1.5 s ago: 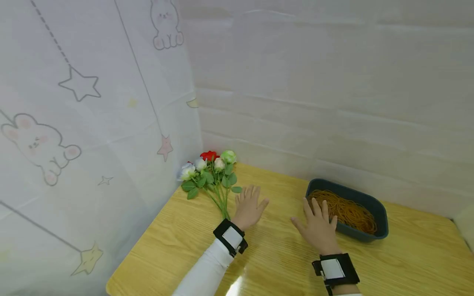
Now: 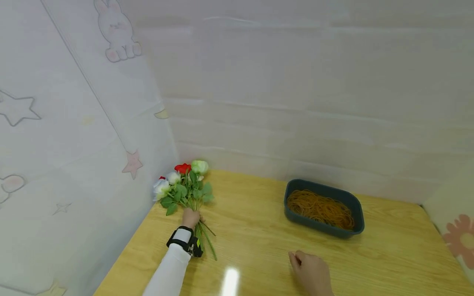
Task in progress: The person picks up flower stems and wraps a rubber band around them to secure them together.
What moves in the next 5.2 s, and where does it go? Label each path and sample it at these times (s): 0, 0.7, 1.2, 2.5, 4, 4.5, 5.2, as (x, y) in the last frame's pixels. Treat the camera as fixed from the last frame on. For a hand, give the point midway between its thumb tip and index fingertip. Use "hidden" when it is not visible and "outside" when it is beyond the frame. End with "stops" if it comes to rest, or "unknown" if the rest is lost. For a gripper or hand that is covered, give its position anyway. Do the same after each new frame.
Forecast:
bunch of artificial roses: (188, 195) (205, 175) (247, 174) (232, 198) (224, 191) stops
left hand: (203, 212) (231, 206) (276, 201) (258, 205) (239, 201) stops
right hand: (300, 263) (291, 247) (281, 238) (292, 255) (343, 208) (335, 216) (339, 204)

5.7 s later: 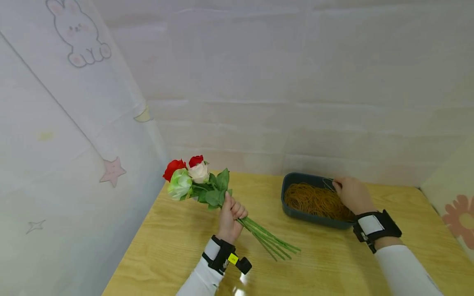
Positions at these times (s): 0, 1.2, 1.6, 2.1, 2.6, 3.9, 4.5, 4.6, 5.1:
bunch of artificial roses: (214, 193) (216, 192) (217, 192) (215, 192) (216, 193) (226, 194) (233, 194) (234, 195) (238, 193)
tan rubber band: (330, 184) (310, 258) (306, 259) (302, 256) (298, 254) (283, 243) (270, 232) (267, 230) (260, 224)
left hand: (232, 203) (233, 200) (234, 200) (233, 201) (233, 202) (242, 206) (249, 208) (249, 208) (255, 206)
right hand: (340, 185) (321, 258) (316, 260) (313, 260) (303, 255) (283, 236) (273, 228) (272, 228) (267, 220)

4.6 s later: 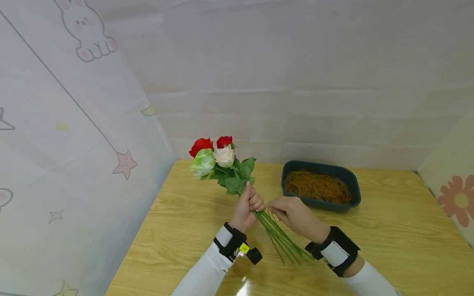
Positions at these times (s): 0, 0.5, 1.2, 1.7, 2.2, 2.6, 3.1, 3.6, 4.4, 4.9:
bunch of artificial roses: (236, 179) (240, 177) (242, 175) (239, 170) (234, 168) (230, 168) (236, 167) (244, 169) (250, 171) (242, 174)
tan rubber band: (269, 214) (262, 208) (274, 197) (277, 193) (276, 197) (270, 202) (279, 200) (288, 198) (298, 202) (293, 207)
left hand: (252, 192) (258, 191) (258, 186) (254, 176) (252, 170) (252, 171) (266, 172) (273, 178) (271, 189) (262, 181)
right hand: (274, 212) (270, 205) (290, 184) (295, 194) (283, 211) (278, 219) (288, 212) (306, 195) (324, 192) (315, 210)

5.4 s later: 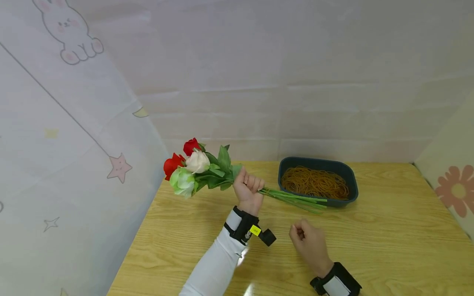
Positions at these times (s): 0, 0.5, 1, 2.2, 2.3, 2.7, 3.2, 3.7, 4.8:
bunch of artificial roses: (220, 175) (231, 168) (227, 161) (240, 154) (245, 154) (276, 162) (284, 167) (284, 168) (267, 167)
tan rubber band: (281, 210) (288, 210) (291, 212) (293, 204) (293, 203) (287, 210) (284, 219) (283, 221) (277, 222)
left hand: (249, 176) (257, 178) (254, 175) (263, 171) (267, 172) (287, 185) (292, 192) (292, 192) (281, 188)
right hand: (300, 229) (313, 226) (321, 220) (314, 208) (310, 207) (298, 209) (296, 213) (294, 222) (288, 247)

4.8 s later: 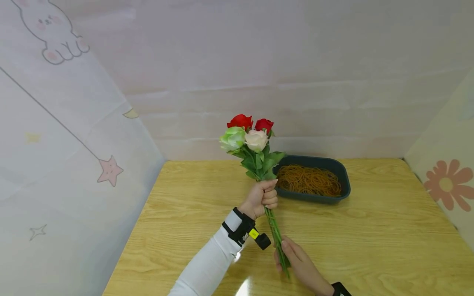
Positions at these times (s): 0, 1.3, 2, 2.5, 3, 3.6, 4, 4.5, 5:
bunch of artificial roses: (260, 167) (249, 175) (235, 184) (233, 187) (239, 190) (243, 190) (243, 191) (243, 192) hidden
tan rubber band: (272, 221) (275, 220) (266, 225) (262, 225) (264, 224) (264, 228) (265, 228) (265, 229) hidden
left hand: (275, 187) (275, 195) (259, 203) (257, 202) (260, 200) (261, 203) (261, 205) (261, 212) unknown
right hand: (283, 247) (295, 248) (289, 248) (283, 246) stops

